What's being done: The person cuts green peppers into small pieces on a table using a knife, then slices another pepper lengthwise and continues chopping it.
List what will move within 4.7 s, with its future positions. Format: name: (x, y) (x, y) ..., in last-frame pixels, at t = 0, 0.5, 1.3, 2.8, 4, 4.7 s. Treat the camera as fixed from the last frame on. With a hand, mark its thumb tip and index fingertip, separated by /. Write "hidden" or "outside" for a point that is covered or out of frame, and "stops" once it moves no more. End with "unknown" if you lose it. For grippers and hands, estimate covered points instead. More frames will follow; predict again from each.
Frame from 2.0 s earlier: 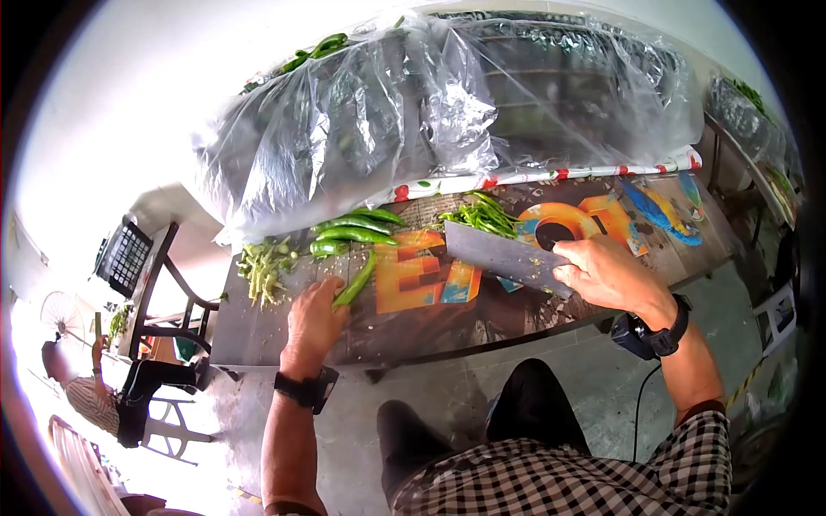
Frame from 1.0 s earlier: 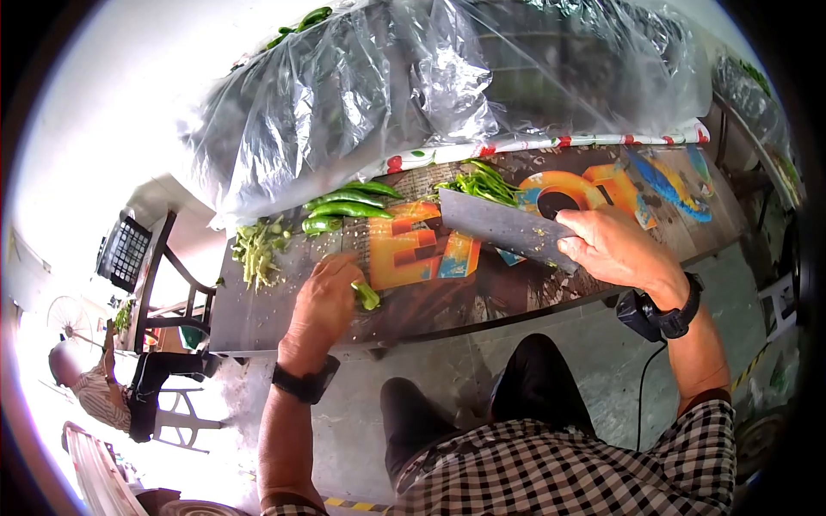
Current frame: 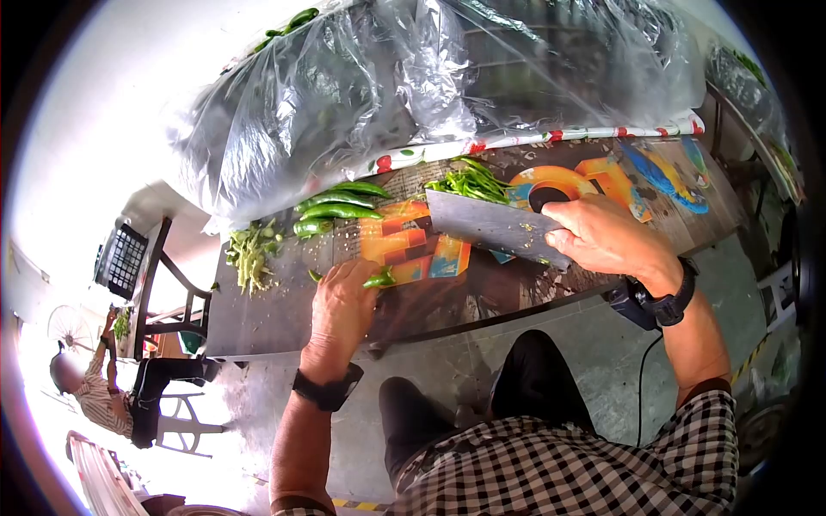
steel cleaver: (498, 228) (497, 228) (497, 231) (423, 259) (404, 278) (373, 277)
long green pepper: (351, 280) (378, 282) (391, 287) (387, 293) stops
left hand: (371, 293)/(376, 272) (400, 298)/(403, 278) (415, 303)/(420, 285) (412, 311)/(419, 290) stops
right hand: (551, 238)/(567, 231) (551, 239)/(562, 230) (551, 245)/(557, 233) (492, 259)/(500, 257) (480, 280)/(480, 272) (451, 285)/(444, 276)

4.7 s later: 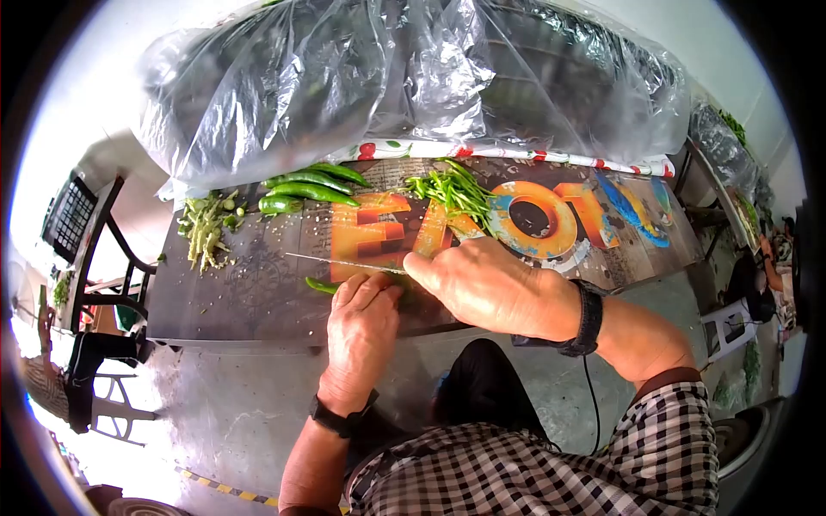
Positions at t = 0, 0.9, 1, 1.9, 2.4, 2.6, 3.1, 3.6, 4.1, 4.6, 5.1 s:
steel cleaver: (357, 266) (381, 268) (366, 265) (387, 273) (342, 262) (376, 256) (389, 274) (345, 263) (392, 274) (359, 266) (402, 259)
right hand: (439, 283)/(435, 273) (468, 290)/(460, 278) (451, 283)/(445, 272) (478, 294)/(472, 283) (422, 277)/(420, 268) (449, 278)/(454, 270) (479, 296)/(476, 284) (426, 290)/(422, 274) (483, 300)/(481, 287) (442, 295)/(442, 283) (480, 290)/(484, 281)

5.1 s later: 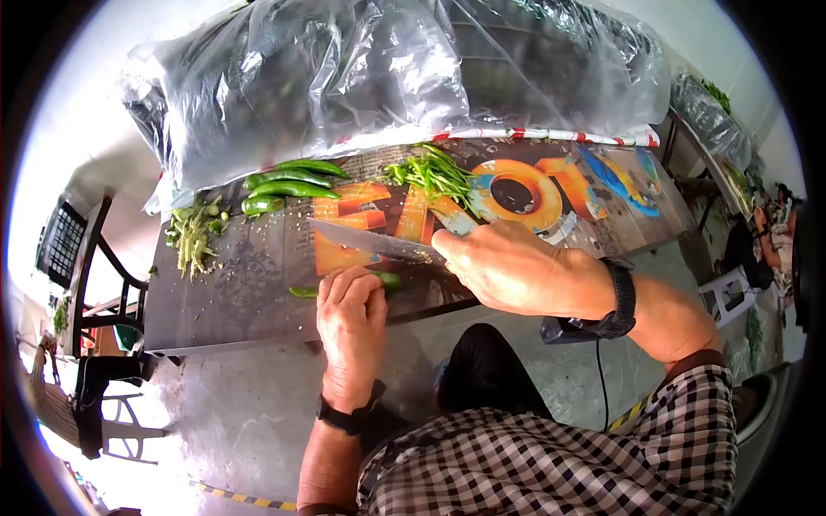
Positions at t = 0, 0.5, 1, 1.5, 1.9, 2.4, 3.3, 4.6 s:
steel cleaver: (381, 244) (379, 259) (374, 260) (338, 259) (387, 236) (370, 258) (338, 256) (402, 218)
long green pepper: (346, 288) (345, 289) (341, 288) (342, 290) (346, 286) (345, 288) (346, 290) (359, 275)
small bunch of green pepper strips: (385, 249) (385, 249) (385, 249) (385, 249) (385, 249) (385, 249) hidden (430, 209)
right hand: (463, 268)/(466, 259) (464, 280)/(467, 271) (464, 286)/(464, 274) (419, 285)/(412, 270) (467, 262)/(466, 248) (452, 279)/(456, 273) (411, 277)/(411, 265) (475, 242)/(479, 237)

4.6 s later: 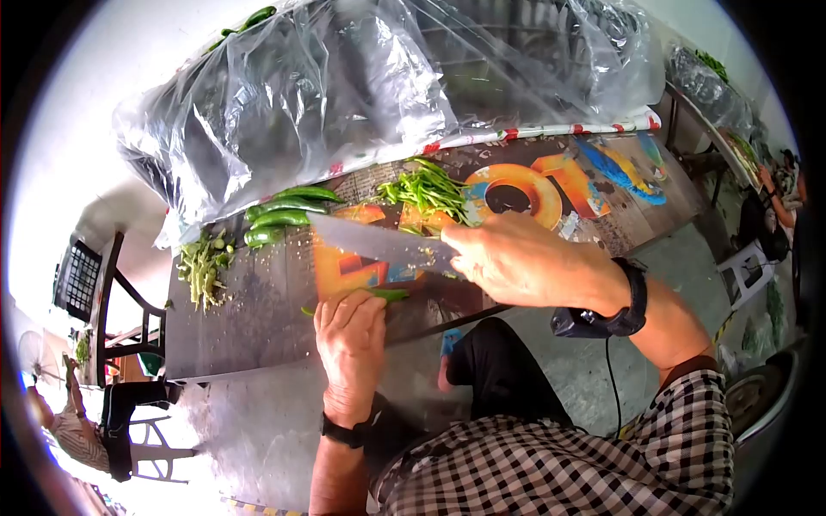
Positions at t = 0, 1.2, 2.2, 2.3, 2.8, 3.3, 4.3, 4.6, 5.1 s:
steel cleaver: (387, 245) (329, 282) (330, 283) (321, 280) (370, 268) (372, 284) (384, 258) (372, 283) (325, 281)
right hand: (463, 262)/(468, 256) (405, 295)/(404, 283) (406, 295)/(406, 281) (398, 289)/(399, 279) (450, 279)/(455, 266) (467, 294)/(463, 283) (464, 272)/(466, 260) (459, 288)/(458, 278) (404, 293)/(400, 281)

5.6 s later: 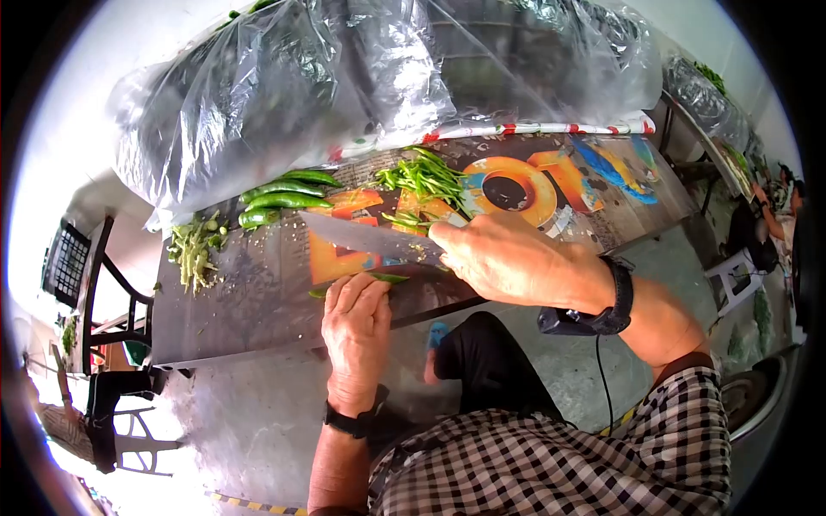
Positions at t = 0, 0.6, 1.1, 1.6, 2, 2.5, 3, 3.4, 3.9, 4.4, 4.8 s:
steel cleaver: (376, 240) (364, 265) (333, 263) (358, 260) (354, 266) (300, 261) (343, 263) (343, 264) (350, 258) (342, 266) (320, 261)
left hand: (380, 297)/(384, 286) (379, 298)/(382, 284) (377, 298)/(380, 286) (375, 300)/(378, 288) (373, 301)/(377, 288) (376, 302)/(378, 289) (372, 302)/(377, 291) (352, 299)/(354, 287) stops
right hand: (449, 263)/(458, 247) (451, 282)/(455, 271) (416, 281)/(410, 265) (433, 279)/(438, 265) (444, 292)/(445, 275) (376, 284)/(374, 268) (421, 280)/(427, 270) (423, 285)/(423, 272) (437, 277)/(436, 266) (432, 280)/(428, 267) (397, 279)/(396, 264)

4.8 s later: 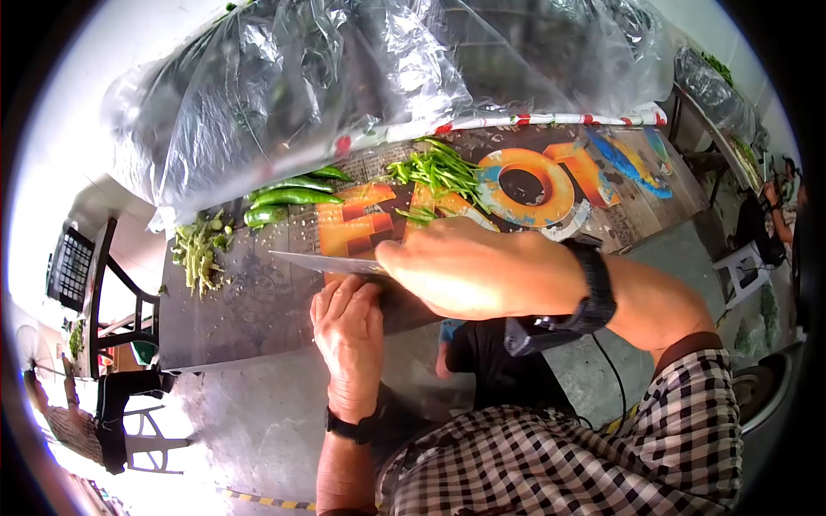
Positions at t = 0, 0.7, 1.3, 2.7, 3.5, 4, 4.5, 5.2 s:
steel cleaver: (333, 264) (353, 261) (328, 267) (339, 263) (419, 161) (469, 227) (475, 131) (407, 235)
small bunch of green pepper strips: (419, 217) (419, 217) (419, 217) (419, 217) (419, 217) (448, 194) stops
right hand: (416, 282)/(415, 266) (438, 277)/(443, 269) (415, 284)/(414, 267) (421, 283)/(424, 272) (475, 176)/(484, 170) (530, 226)/(541, 222) (534, 162)/(534, 163) (469, 246)/(483, 235)

